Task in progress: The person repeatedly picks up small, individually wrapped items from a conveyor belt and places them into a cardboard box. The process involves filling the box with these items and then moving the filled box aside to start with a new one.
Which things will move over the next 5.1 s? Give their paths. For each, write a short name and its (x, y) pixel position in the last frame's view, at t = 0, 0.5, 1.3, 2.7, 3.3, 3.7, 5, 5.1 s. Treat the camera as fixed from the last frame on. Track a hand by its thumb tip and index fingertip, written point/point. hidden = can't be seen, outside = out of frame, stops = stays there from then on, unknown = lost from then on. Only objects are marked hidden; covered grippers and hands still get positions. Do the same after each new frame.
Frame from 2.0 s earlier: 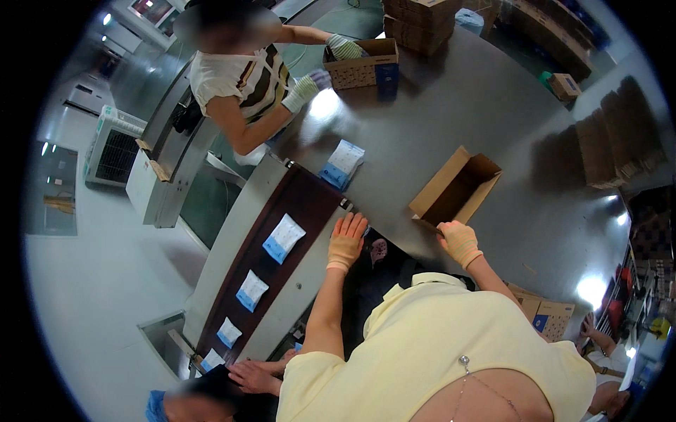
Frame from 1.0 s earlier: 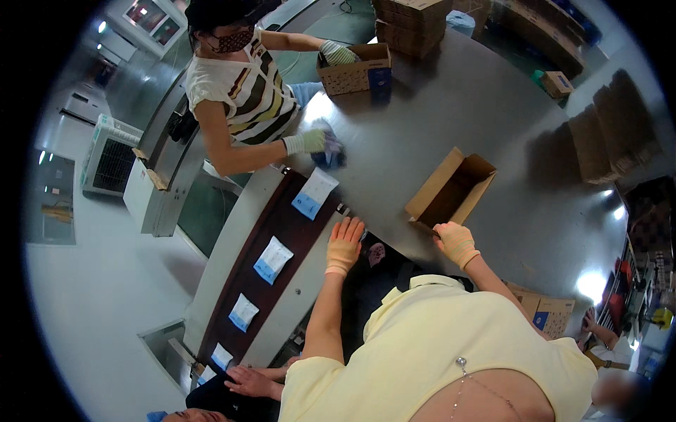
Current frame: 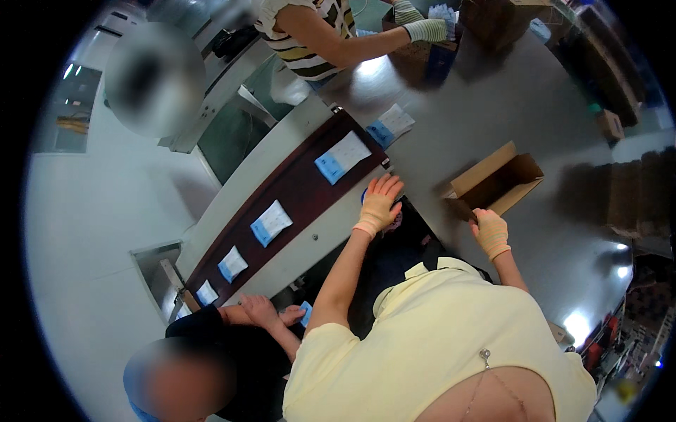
brown cardboard box with blue label: (494, 184) (494, 184) (494, 184) (485, 175) (481, 179) (485, 184) stops
bunch of blue and white packets: (391, 124) (391, 124) (391, 130) (473, 195) (456, 210) (472, 203) stops
bunch of blue and white packets: hidden hidden hidden (395, 126) (395, 126) (395, 126) (463, 135) (485, 125)
left hand: (397, 205)/(402, 184) (258, 244)/(254, 228) (390, 140)/(386, 134) (453, 201)/(475, 184) (482, 202)/(475, 199) (333, 175)/(333, 161) (455, 151)/(458, 130) (481, 145)/(483, 121)
right hand: (472, 223)/(475, 215) (467, 224)/(469, 219) (464, 223)/(467, 221) (457, 224)/(455, 221) stops

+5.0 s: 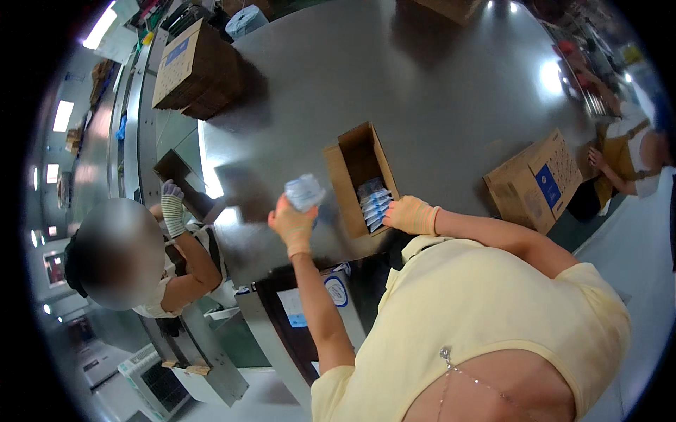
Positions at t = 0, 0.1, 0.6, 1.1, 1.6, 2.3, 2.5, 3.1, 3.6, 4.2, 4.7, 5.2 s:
brown cardboard box with blue label: (361, 179) (361, 179) (359, 176) (361, 176) (360, 180) (360, 180) (360, 180) (360, 180) (358, 174) (427, 116) (587, 152) (587, 152)
bunch of blue and white packets: (304, 193) (295, 184) (365, 178) (377, 187) (368, 180) (368, 180) (368, 180) (368, 180) (368, 180) (368, 180) hidden hidden
bunch of blue and white packets: hidden hidden (281, 249) (281, 249) (281, 249) (281, 249) (284, 245) (299, 186) (359, 150) (446, 94) hidden hidden
left hand: (319, 203)/(299, 190) (315, 194)/(293, 175) (362, 196)/(346, 162) (375, 178)/(371, 167) (323, 292)/(308, 286) (267, 269)/(263, 269) (292, 239)/(285, 236) (310, 199)/(289, 189) (356, 173)/(338, 147) (364, 175)/(357, 163) (504, 173)/(506, 155) (518, 171)/(514, 164)
right hand: (398, 223)/(393, 223) (396, 224)/(393, 222) (391, 225)/(388, 223) (395, 218)/(389, 217) (400, 211)/(396, 210) (398, 216)/(393, 214) (394, 219)/(391, 217) (395, 222)/(390, 220) (388, 221)/(386, 220) (441, 157)/(449, 158) (549, 202)/(557, 208) (539, 217)/(553, 219)

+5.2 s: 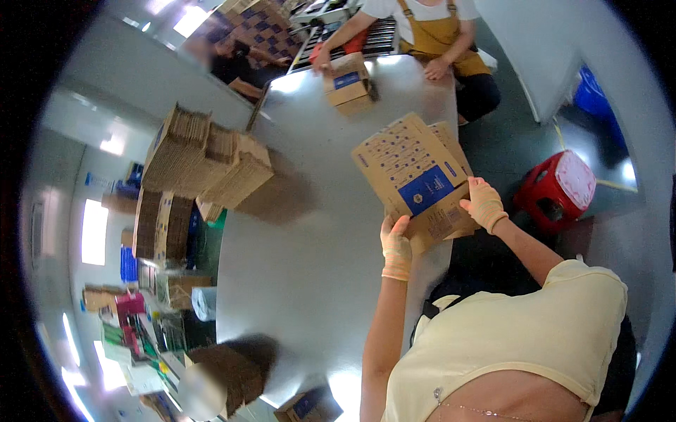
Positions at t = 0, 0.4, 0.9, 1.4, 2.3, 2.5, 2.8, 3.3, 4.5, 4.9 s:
brown cardboard box with blue label: (414, 184) (337, 282) (373, 353) (370, 348) (366, 354) (367, 353) (365, 356) (369, 358) (357, 352) (357, 352)
left hand: (402, 218)/(399, 212) (348, 321)/(355, 303) (372, 379)/(371, 378) (379, 351)/(372, 350) (364, 364)/(367, 365) (376, 364)/(380, 359) (371, 367)/(374, 366) (377, 369)/(379, 368) (426, 381)/(409, 391) (434, 379)/(414, 388)
right hand: (460, 201)/(470, 180) (358, 304)/(347, 284) (408, 336)/(398, 337) (375, 320)/(366, 330) (414, 340)/(414, 338) (412, 340)/(412, 341) (413, 342)/(413, 341) (411, 344)/(411, 344) (401, 339)/(399, 338) (403, 338)/(397, 339)

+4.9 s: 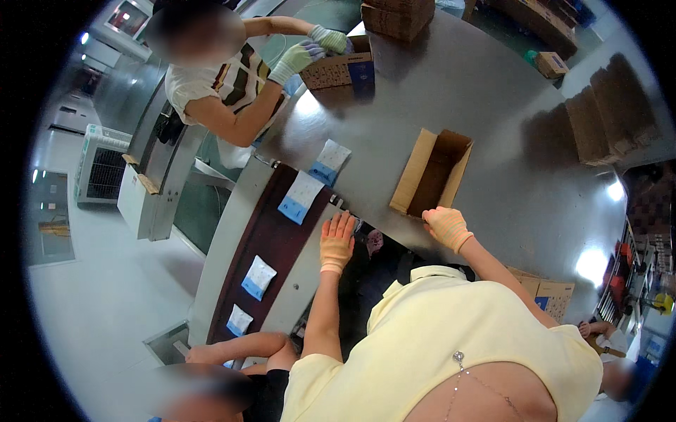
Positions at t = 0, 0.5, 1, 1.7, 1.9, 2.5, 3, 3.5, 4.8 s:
left hand: (352, 239)/(352, 216) (351, 238)/(351, 216) (352, 239)/(351, 216) (351, 238)/(352, 216) (352, 238)/(353, 216) (353, 237)/(354, 215) (348, 232)/(342, 211) (246, 292)/(241, 284) (395, 174)/(398, 171)

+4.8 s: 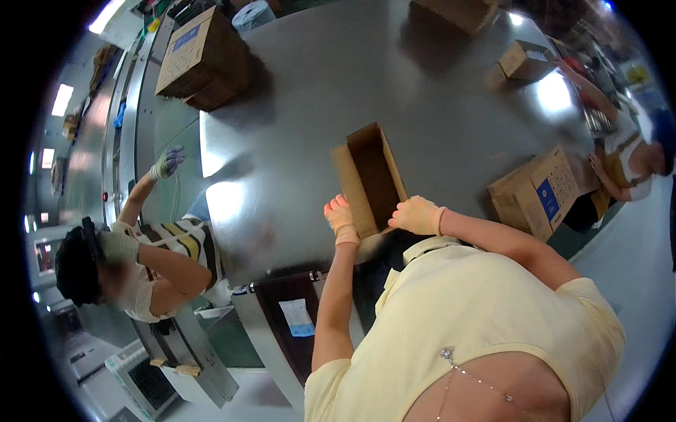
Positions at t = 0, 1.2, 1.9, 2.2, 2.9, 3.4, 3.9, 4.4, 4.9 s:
brown cardboard box with blue label: (370, 181) (368, 176) (374, 183) (381, 181) (381, 181) (381, 181) (376, 176) (381, 176) (382, 175)
bunch of blue and white packets: hidden (383, 194) (390, 220) (393, 209) stops
bunch of blue and white packets: hidden (285, 246) (285, 246) (285, 246) (287, 234) (317, 183) (381, 174) (391, 187) (389, 180)
left hand: (342, 202)/(342, 197) (387, 212)/(377, 184) (402, 195)/(395, 188) (314, 283)/(303, 272) (295, 237)/(286, 232) (327, 201)/(303, 190) (378, 198)/(366, 163) (394, 182)/(392, 169) (333, 271)/(319, 263)

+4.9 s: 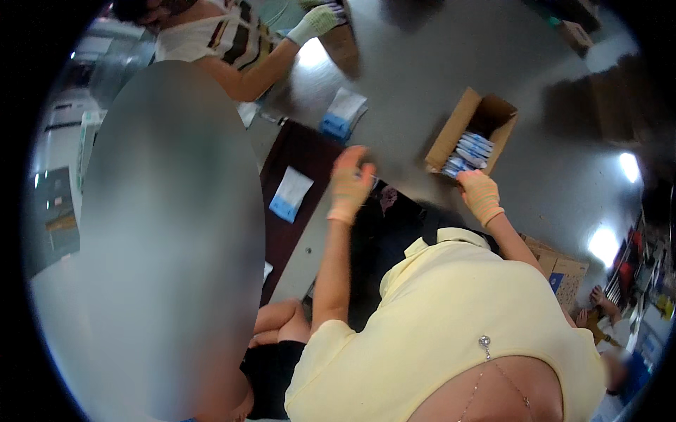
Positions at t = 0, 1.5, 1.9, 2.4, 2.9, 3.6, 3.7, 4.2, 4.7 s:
brown cardboard box with blue label: (473, 137) (473, 137) (471, 133) (508, 143) (591, 310) stops
brown cardboard box with blue label: (557, 276) (557, 276) (557, 276) (557, 276) (557, 276) (581, 249) (587, 226) (541, 144) (465, 166)
bunch of blue and white packets: (343, 114) (444, 87) (483, 121) (530, 135) hidden hidden hidden hidden hidden
left hand: (367, 167)/(364, 151) (436, 105)/(431, 85) (465, 135)/(471, 99) (472, 124)/(472, 109) (535, 242)/(550, 231) (550, 232)/(553, 218) (555, 211)/(554, 205) (488, 128)/(504, 142) (397, 151)/(394, 145)
right hand: (464, 188)/(462, 181) (453, 190)/(449, 182) (450, 187)/(447, 182) (492, 183)/(496, 183) (554, 302)/(555, 308) (534, 278)/(551, 294) (540, 259)/(560, 277) (542, 201)/(566, 197) (475, 212)/(473, 193)

